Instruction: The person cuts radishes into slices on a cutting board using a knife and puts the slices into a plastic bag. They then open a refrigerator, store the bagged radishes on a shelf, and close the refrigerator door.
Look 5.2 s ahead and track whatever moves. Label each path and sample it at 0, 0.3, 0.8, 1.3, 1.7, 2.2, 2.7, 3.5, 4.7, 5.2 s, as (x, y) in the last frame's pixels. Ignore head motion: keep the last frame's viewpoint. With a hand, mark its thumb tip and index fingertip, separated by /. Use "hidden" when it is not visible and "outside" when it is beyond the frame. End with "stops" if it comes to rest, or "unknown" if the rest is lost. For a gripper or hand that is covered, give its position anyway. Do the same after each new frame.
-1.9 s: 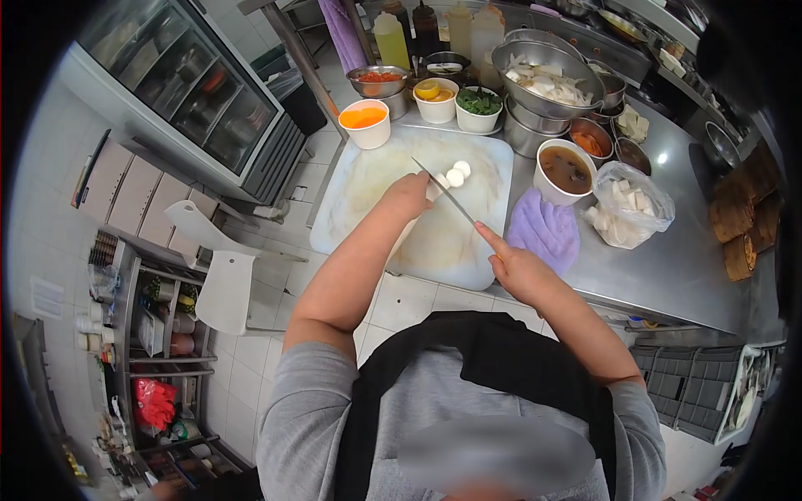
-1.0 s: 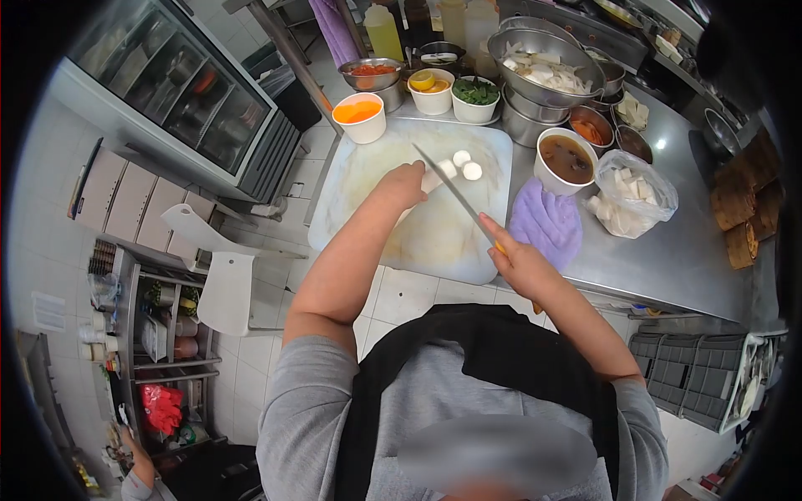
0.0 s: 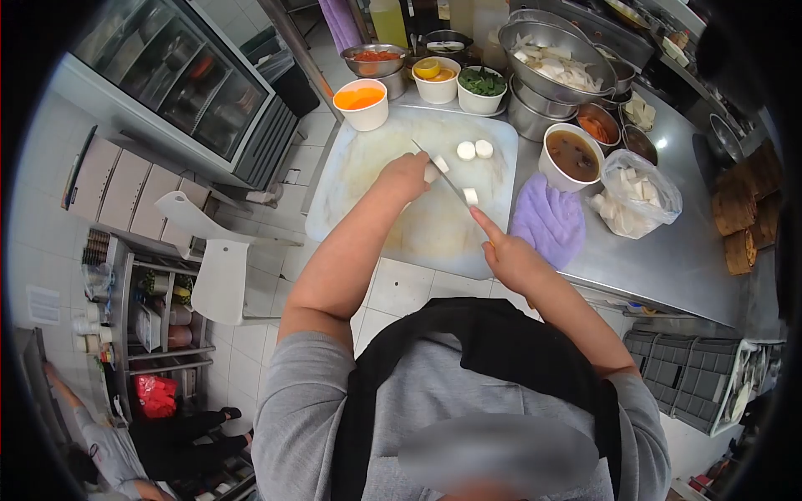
long peeled white radish: (421, 184) (421, 182) (422, 178) (418, 184) (417, 185) (412, 185) (414, 185) (412, 187) (410, 183) (404, 190)
right hand: (489, 245)/(478, 205) (488, 235)/(479, 197) (483, 218)/(480, 191) (493, 245)/(482, 207) (489, 236)/(476, 203) (492, 230)/(481, 195) (489, 231)/(476, 199) (490, 241)/(482, 207) (490, 226)/(482, 193) (488, 244)/(476, 211)

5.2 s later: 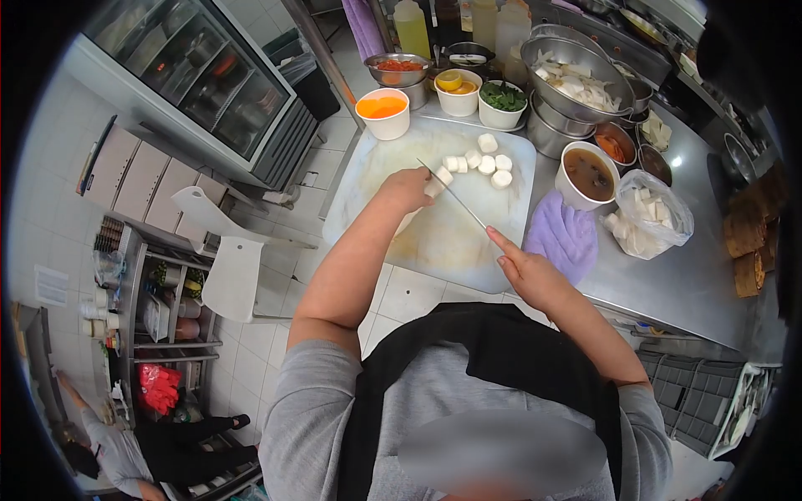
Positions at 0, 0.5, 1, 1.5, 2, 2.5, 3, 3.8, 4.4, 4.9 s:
knife with orange handle: (484, 228) (484, 228) (479, 223) (480, 230) (471, 225) (470, 234) (460, 223) (457, 237) (456, 232) (465, 227)
long peeled white radish: (422, 202) (422, 201) (418, 200) (416, 202) (408, 205) (408, 213) (405, 210) (405, 215) (383, 161) (543, 78)
left hand: (429, 202)/(426, 177) (429, 201)/(428, 176) (428, 200)/(419, 170) (425, 203)/(421, 178) (416, 214)/(407, 181) (413, 214)/(411, 186) (413, 214)/(403, 188) (412, 216)/(403, 199) (383, 141)/(405, 136) (536, 46)/(514, 20)
right hand: (502, 259)/(492, 227) (500, 251)/(487, 219) (497, 253)/(489, 220) (496, 251)/(483, 220) (487, 253)/(478, 223) (489, 263)/(478, 232) (476, 245)/(465, 218) (473, 262)/(460, 230) (473, 255)/(467, 226) (504, 247)/(504, 218)

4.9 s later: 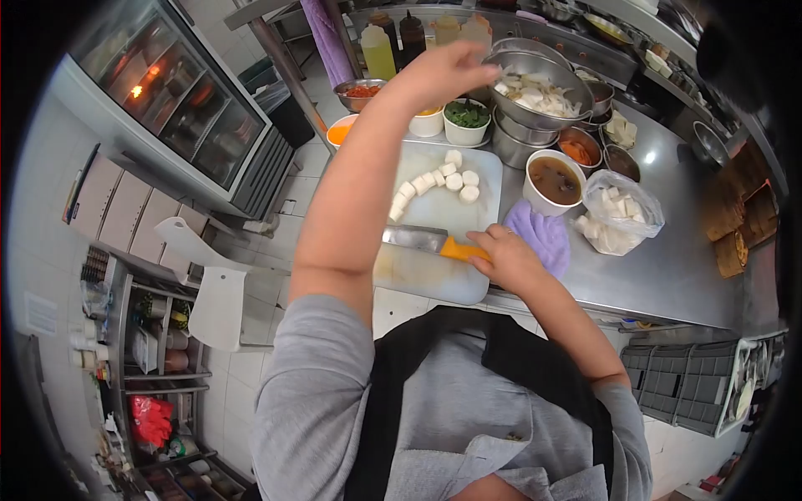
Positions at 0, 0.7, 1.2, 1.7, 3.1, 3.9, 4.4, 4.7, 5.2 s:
knife with orange handle: (436, 243) (508, 211) (514, 200) (483, 216) (502, 186) stops
clear plastic bag of radish slices: (619, 214) (619, 214) (619, 214) (619, 214) (619, 214) (619, 214) (614, 218) (616, 214) (634, 201)
handful of round radish slices: (456, 182) (456, 182) (456, 182) (456, 182) (442, 185) (679, 178) (663, 200) hidden hidden
small bunch of radish slices: (405, 195) (405, 195) (412, 185) (396, 201) (411, 210) (636, 174) hidden hidden hidden
left hand: (489, 64)/(468, 40) (387, 205)/(373, 188) (425, 190)/(410, 166) (408, 213)/(390, 186) (407, 221)/(408, 203) (630, 169)/(624, 160) (617, 179)/(627, 159) (613, 211)/(609, 181) (628, 201)/(622, 196)
right hand: (475, 258)/(472, 231) (544, 262)/(544, 239) (545, 238)/(545, 216) (519, 247)/(517, 224) (438, 200)/(436, 176) (646, 177)/(656, 160) (627, 206)/(630, 183) (630, 185)/(634, 179) (670, 190)/(670, 193)

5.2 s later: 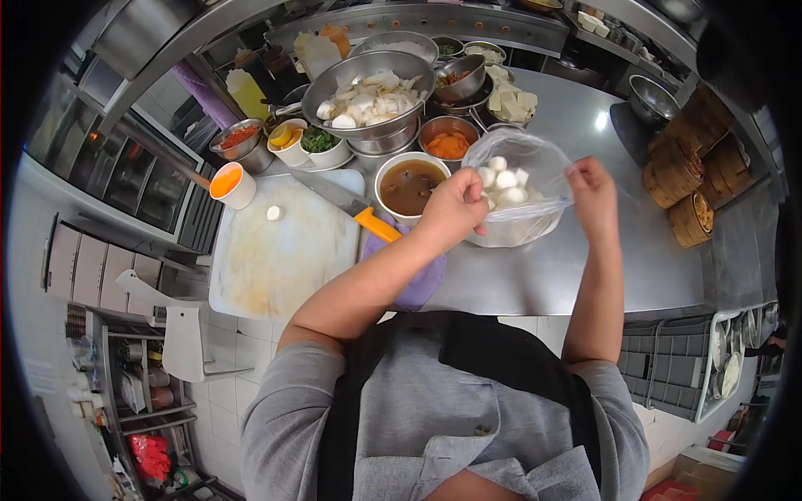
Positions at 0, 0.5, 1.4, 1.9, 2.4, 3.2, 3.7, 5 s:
clear plastic bag of radish slices: (513, 192) (499, 233) (498, 241) (437, 309) (212, 290) (242, 275) (234, 247) (271, 282)
left hand: (486, 198)/(473, 195) (363, 206)/(358, 185) (468, 225)/(450, 186) (344, 265)/(351, 244) (155, 284)/(156, 279) (217, 330)/(191, 269) (224, 266)/(223, 256) (275, 270)/(277, 247)
right hand: (565, 167)/(567, 170) (560, 212)/(563, 214) (553, 242)/(556, 236) (545, 224)/(536, 216) (241, 230)/(240, 226) (271, 290)/(274, 212) (233, 279)/(228, 253) (222, 258)/(218, 238)

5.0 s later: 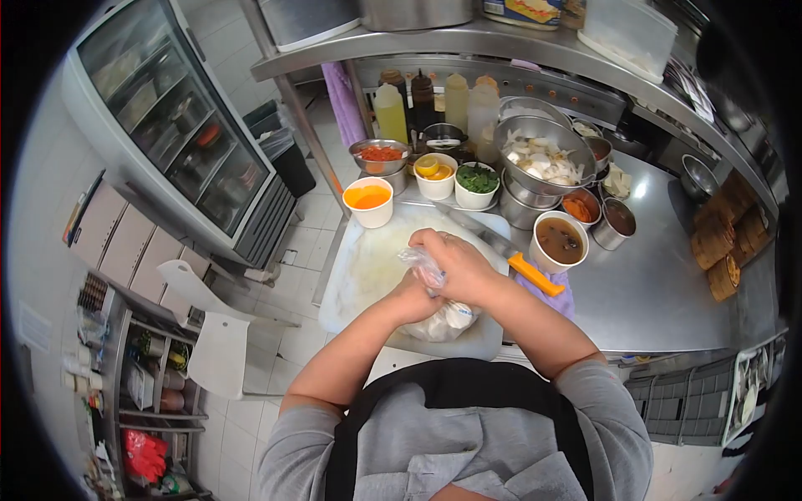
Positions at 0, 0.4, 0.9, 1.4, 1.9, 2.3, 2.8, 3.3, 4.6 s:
clear plastic bag of radish slices: (439, 307) (441, 309) (436, 313) (436, 310) (459, 293) (461, 299) (451, 304) (445, 336) (446, 340)
left hand: (450, 295)/(450, 273) (449, 293)/(449, 279) (446, 291)/(445, 275) (436, 295)/(446, 288) (436, 295)/(438, 282) (439, 297)/(444, 283) (432, 282)/(440, 277) (428, 290)/(431, 274) (444, 298)/(444, 306)
right hand: (419, 271)/(418, 249) (476, 260)/(482, 250) (470, 286)/(455, 267) (452, 331)/(450, 339) (379, 275)/(368, 276) (452, 275)/(454, 280) (429, 258)/(432, 261) (439, 289)/(433, 282) (455, 300)/(458, 288)

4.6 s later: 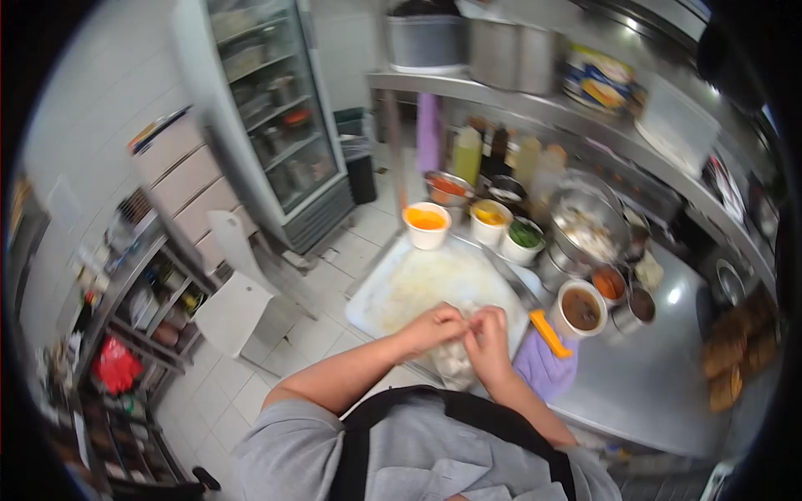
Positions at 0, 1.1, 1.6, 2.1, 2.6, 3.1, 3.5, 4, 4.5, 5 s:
clear plastic bag of radish slices: (455, 358) (479, 352) (470, 341) (317, 291) (280, 238) (299, 150) (318, 118) (382, 119) (403, 110) (389, 91)
left hand: (466, 321)/(463, 328) (467, 332)/(470, 322) (442, 318)/(443, 306) (251, 273)/(260, 256) (252, 244)/(251, 220) (256, 186)/(263, 193) (289, 145)/(290, 147) (328, 103)/(329, 102) (315, 45)/(311, 39) (311, 34)/(305, 34)
right hand: (474, 327)/(480, 316) (488, 301)/(493, 295) (501, 326)/(492, 312) (310, 273)/(304, 272) (283, 228)/(276, 228) (294, 144)/(295, 143) (314, 113)/(318, 113) (390, 114)/(384, 111) (417, 103)/(406, 101) (388, 88)/(384, 89)

